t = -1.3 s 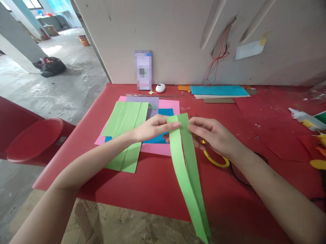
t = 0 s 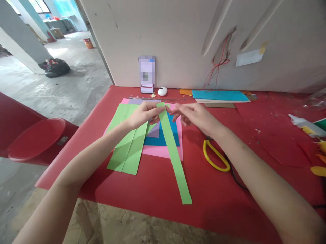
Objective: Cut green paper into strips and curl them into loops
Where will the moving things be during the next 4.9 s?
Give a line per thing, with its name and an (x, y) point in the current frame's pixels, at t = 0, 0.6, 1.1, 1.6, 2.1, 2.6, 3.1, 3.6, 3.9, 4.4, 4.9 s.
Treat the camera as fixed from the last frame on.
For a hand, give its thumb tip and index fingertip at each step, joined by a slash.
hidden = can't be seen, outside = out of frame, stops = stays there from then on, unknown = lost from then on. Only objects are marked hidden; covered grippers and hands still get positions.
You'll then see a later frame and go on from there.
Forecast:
long green paper strip: (174, 153) (163, 150) (185, 124) (163, 130) (178, 133) (132, 159) (186, 141) (194, 128) (185, 131) (167, 147) (153, 147)
left hand: (167, 108)/(169, 114) (177, 102)/(190, 111) (189, 127)/(195, 118) (190, 132)/(191, 135) (190, 137)/(188, 147) (188, 136)/(184, 149) (195, 150)/(190, 156) (192, 133)/(182, 143) (185, 136)/(183, 144) (193, 139)/(191, 154) (196, 146)/(185, 154)
right hand: (172, 106)/(171, 115) (170, 128)/(171, 134) (195, 133)/(197, 128) (192, 133)/(199, 130) (192, 137)/(195, 140) (188, 135)/(192, 139) (191, 137)/(199, 154) (216, 121)/(224, 133) (214, 125)/(218, 132) (194, 136)/(202, 147) (196, 136)/(204, 145)

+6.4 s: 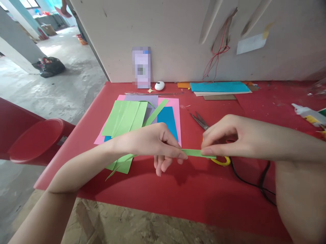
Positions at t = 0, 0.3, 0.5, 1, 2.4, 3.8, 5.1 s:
long green paper strip: (185, 152) (182, 144) (188, 154) (155, 159) (180, 143) (178, 153) (172, 154)
left hand: (188, 158)/(181, 171) (184, 153)/(181, 163) (196, 160)/(186, 174) (200, 162)/(185, 177) (183, 150)/(174, 158) (190, 162)/(178, 173) (177, 158)/(162, 169)
right hand: (197, 153)/(207, 164) (235, 123)/(243, 131) (195, 153)/(191, 156) (196, 152)/(202, 166) (197, 142)/(194, 146) (183, 152)/(194, 166) (178, 151)/(188, 168)

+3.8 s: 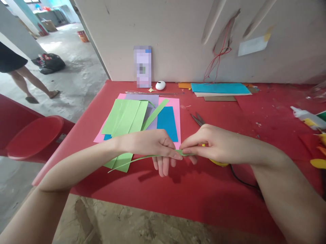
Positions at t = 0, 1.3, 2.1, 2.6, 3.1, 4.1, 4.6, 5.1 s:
long green paper strip: (178, 152) (172, 153) (183, 132) (200, 123) (209, 120) (221, 134) (222, 131) (211, 137)
left hand: (190, 162)/(178, 172) (177, 157)/(162, 168) (182, 135)/(184, 139) (157, 109)/(157, 112) (162, 108)/(162, 111) (167, 120)/(169, 124) (179, 119)/(180, 121) (173, 125)/(176, 129)
right hand: (183, 152)/(194, 166) (178, 151)/(187, 168) (184, 134)/(190, 150) unknown

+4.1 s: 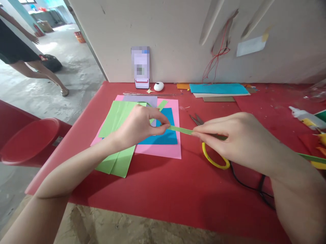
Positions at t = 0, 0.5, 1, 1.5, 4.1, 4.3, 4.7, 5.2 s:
long green paper strip: (222, 138) (224, 135) (212, 140) (190, 125) (168, 123) (135, 114) (156, 125) (188, 137)
left hand: (166, 123)/(168, 127) (178, 122)/(180, 124) (173, 128)/(175, 133) (178, 125)/(180, 124) (158, 121)/(160, 132) (147, 111)/(148, 123) (167, 127)/(168, 134) (173, 133)/(171, 143)
right hand: (194, 131)/(193, 142) (199, 131)/(193, 138) (188, 130)/(190, 147) (194, 125)/(190, 131) (196, 123)/(195, 131) (208, 115)/(211, 118) (185, 126)/(179, 127) (186, 134)/(178, 140)

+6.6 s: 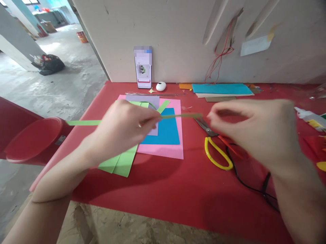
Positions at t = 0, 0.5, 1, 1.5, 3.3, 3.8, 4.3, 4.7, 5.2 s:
long green paper strip: (163, 117) (178, 136) (175, 132) (141, 117) (200, 112) (185, 128) (183, 122) (179, 124) (175, 125)
left hand: (155, 116)/(153, 130) (172, 131)/(168, 140) (170, 129)/(164, 142) (156, 115)/(157, 123) (147, 94)/(149, 97) (180, 131)/(181, 132) (181, 120)/(183, 129) (183, 129)/(176, 133) (178, 131)/(168, 134)
right hand: (216, 113)/(215, 122) (182, 134)/(180, 139) (193, 131)/(190, 140) (219, 103)/(206, 108) (224, 122)/(231, 137) (207, 128)/(209, 123) (213, 102)/(218, 98) (179, 123)/(182, 123) (220, 95)/(226, 104)

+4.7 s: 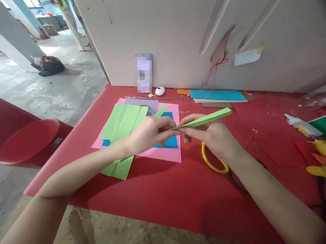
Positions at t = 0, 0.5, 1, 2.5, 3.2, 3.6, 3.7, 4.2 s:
long green paper strip: (177, 128) (174, 129) (199, 109) (182, 133) (149, 146) (172, 152) (185, 147) (199, 143)
left hand: (181, 133)/(174, 137) (176, 134)/(166, 138) (141, 105)/(145, 109) (175, 132)/(181, 135) (172, 141)/(167, 151) (172, 156)/(168, 169) (170, 153)/(165, 167) (169, 150)/(168, 162)
right hand: (177, 128)/(180, 127) (215, 102)/(221, 111) (240, 87)/(247, 95) (193, 129)/(191, 138) (188, 132)/(183, 137) (199, 146)/(214, 157) (208, 142)/(224, 153) (187, 143)/(189, 153)

